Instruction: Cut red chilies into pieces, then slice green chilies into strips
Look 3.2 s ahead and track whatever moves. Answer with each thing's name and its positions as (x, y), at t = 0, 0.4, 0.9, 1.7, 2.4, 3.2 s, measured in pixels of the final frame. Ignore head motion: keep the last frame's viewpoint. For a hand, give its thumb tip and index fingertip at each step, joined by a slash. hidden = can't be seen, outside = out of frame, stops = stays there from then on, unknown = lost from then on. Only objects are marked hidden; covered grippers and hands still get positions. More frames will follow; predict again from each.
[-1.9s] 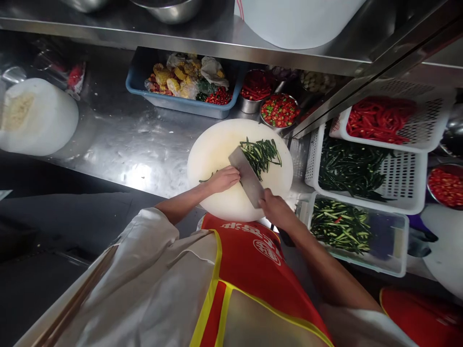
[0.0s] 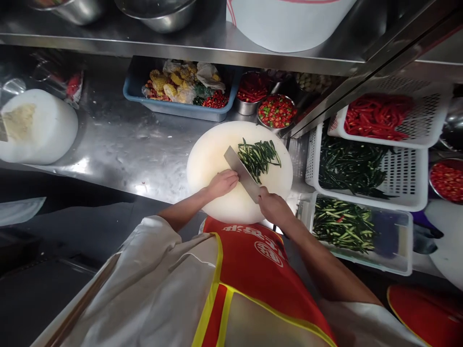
steel cleaver with black handle: (243, 175) (248, 194) (248, 191) (248, 192) (294, 192) (279, 174)
pile of green chili strips: (258, 157) (258, 157) (258, 157) (258, 157) (257, 163) (271, 158)
small green chili piece: hidden (212, 177) (232, 179) (231, 180) hidden hidden
left hand: (238, 181)/(239, 183) (209, 176)/(216, 174) (229, 183)/(233, 185) (231, 184)/(232, 187) (240, 167)/(242, 170) (262, 156)/(253, 141)
right hand: (262, 198)/(262, 195) (267, 215)/(267, 215) (265, 214)/(264, 214) (265, 214)/(265, 211) (290, 209)/(293, 210) (272, 187)/(273, 186)

